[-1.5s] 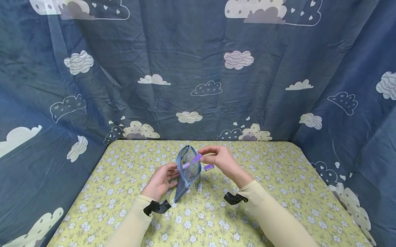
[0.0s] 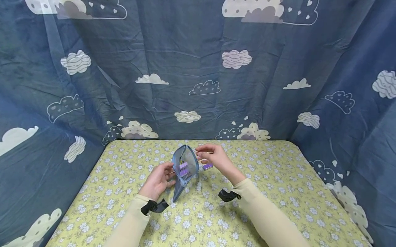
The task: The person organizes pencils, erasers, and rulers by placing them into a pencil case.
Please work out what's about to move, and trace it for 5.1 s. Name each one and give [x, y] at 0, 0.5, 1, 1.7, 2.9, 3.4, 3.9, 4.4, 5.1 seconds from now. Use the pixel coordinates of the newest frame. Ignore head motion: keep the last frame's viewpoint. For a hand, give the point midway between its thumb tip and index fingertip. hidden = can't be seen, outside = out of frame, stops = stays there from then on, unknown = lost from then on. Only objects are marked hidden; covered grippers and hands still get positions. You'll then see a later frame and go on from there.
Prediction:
right hand: [203, 151] [208, 150] [212, 150] [215, 153] [216, 162] stops

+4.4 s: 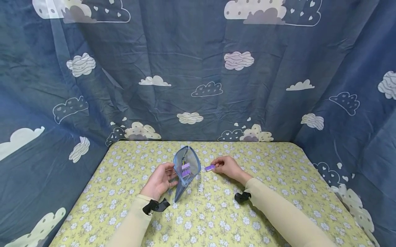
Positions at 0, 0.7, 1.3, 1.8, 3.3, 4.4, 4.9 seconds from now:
purple eraser: [210, 167] [210, 167] [212, 167] [214, 164] [208, 155] [192, 161] [188, 162]
right hand: [218, 167] [218, 167] [220, 164] [222, 162] [217, 152] [200, 157] [196, 160]

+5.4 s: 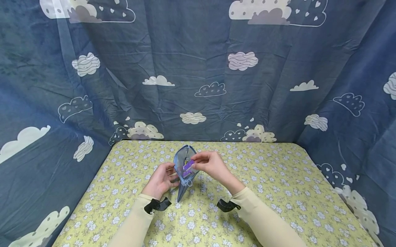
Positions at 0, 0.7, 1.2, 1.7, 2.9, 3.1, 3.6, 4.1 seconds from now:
right hand: [197, 162] [199, 162] [206, 158] [212, 162] [209, 171] stops

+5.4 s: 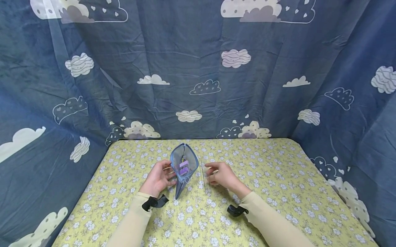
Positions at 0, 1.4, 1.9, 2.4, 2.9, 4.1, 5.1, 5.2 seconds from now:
clear plastic ruler: [203, 175] [206, 168] [205, 165] [202, 164] [196, 164] [189, 163] stops
right hand: [211, 171] [215, 162] [213, 158] [209, 157] [203, 159] [198, 159] stops

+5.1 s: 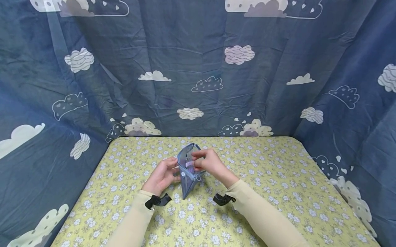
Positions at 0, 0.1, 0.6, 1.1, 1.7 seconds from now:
blue mesh pencil case: [189, 171] [189, 171] [189, 171] [194, 170] [198, 172]
left hand: [184, 159] [184, 159] [182, 159] [187, 160] [196, 160]
right hand: [198, 158] [197, 158] [201, 155] [211, 151] [222, 153]

